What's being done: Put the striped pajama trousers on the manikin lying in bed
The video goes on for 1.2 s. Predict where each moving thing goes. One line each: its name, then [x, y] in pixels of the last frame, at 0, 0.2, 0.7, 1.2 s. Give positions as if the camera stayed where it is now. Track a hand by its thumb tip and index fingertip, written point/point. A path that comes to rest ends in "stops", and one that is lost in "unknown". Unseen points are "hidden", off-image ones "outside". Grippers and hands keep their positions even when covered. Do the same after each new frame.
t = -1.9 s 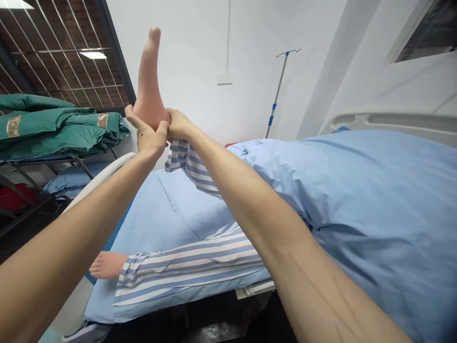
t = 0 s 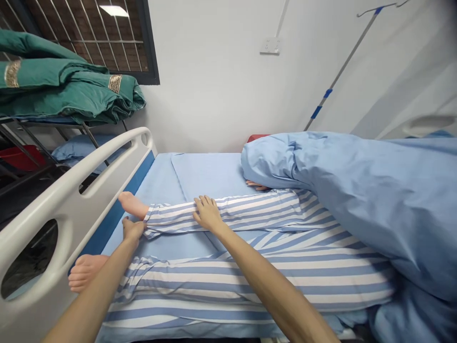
left hand: [145, 223]/[129, 211] [140, 226]/[125, 209] [153, 267]/[160, 259] [150, 260]/[157, 254]
right hand: [194, 212]/[195, 200] [196, 224]/[197, 210] [208, 260]/[208, 251] [208, 260]/[211, 257]

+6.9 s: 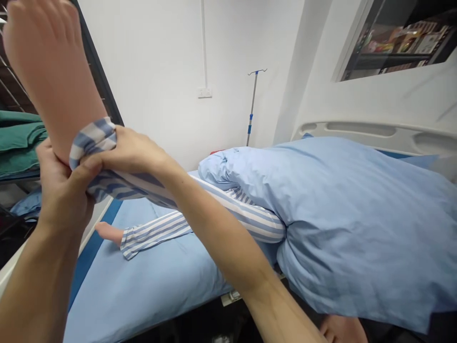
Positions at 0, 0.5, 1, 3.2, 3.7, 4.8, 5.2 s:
manikin's left leg in striped pajamas: [200, 195] [181, 226] [186, 265] [192, 251] [199, 263] [166, 212] [188, 181]
left hand: [104, 166]/[71, 133] [90, 215]/[82, 204] [118, 278]/[116, 274] [112, 265]/[112, 259] [121, 278]/[122, 274] [92, 174]/[77, 164] [120, 111]/[101, 105]

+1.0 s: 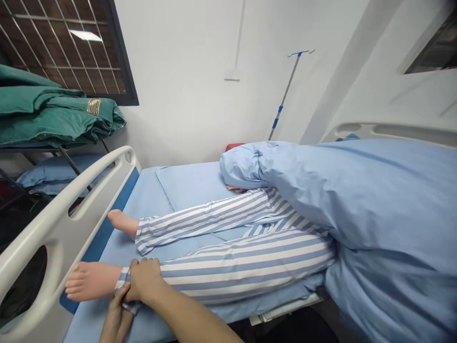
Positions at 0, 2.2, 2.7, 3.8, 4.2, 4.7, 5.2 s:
manikin's left leg in striped pajamas: [211, 273] [221, 260] [225, 271] [223, 221] [249, 176] [233, 241] [221, 272]
left hand: [133, 283]/[130, 275] [129, 270]/[127, 259] [136, 281]/[136, 274] [139, 143]/[102, 122] unknown
right hand: [126, 295]/[133, 270] [118, 285]/[127, 252] [134, 288]/[138, 265] [134, 173]/[144, 149] [252, 27]/[213, 49] [108, 238]/[125, 202] [123, 303]/[129, 270]

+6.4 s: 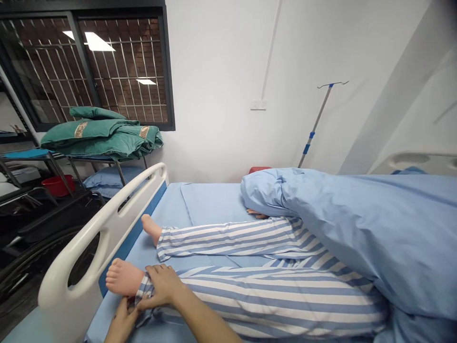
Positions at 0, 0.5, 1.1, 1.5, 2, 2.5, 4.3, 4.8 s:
manikin's right leg in striped pajamas: [227, 237] [227, 237] [225, 235] [226, 236] [223, 227] [228, 220] [231, 224] [233, 214]
right hand: [141, 305]/[147, 272] [231, 255]/[230, 253] [237, 249]/[238, 252] [237, 255]/[238, 257] [238, 255]/[238, 256] unknown

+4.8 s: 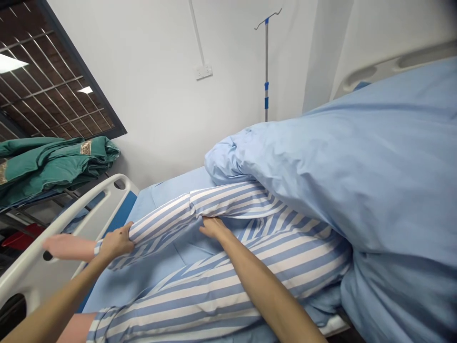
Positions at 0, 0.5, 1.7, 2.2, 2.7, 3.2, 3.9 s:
manikin's right leg in striped pajamas: [191, 205] [200, 177] [187, 220] [194, 193] [203, 173] [198, 184] [192, 202]
left hand: [129, 243]/[134, 229] [182, 236]/[175, 226] [121, 251]/[130, 234] [153, 248]/[152, 234] [179, 233]/[171, 223] [149, 231]/[146, 218] [128, 239]/[130, 227]
right hand: [201, 227]/[200, 218] [209, 206]/[209, 188] [204, 241]/[205, 236] [202, 213]/[202, 205] [212, 203]/[212, 189] [211, 209]/[210, 198] [207, 217]/[209, 217]

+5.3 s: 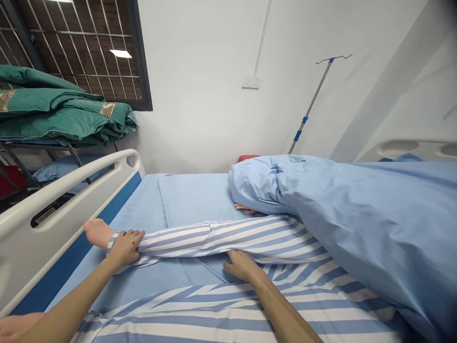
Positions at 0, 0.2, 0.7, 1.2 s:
left hand: [135, 249]/[144, 237] [135, 250]/[144, 237] [139, 269]/[146, 263] unknown
right hand: [227, 263]/[226, 254] [227, 259]/[225, 254] [227, 259]/[229, 263] [222, 248]/[226, 263]

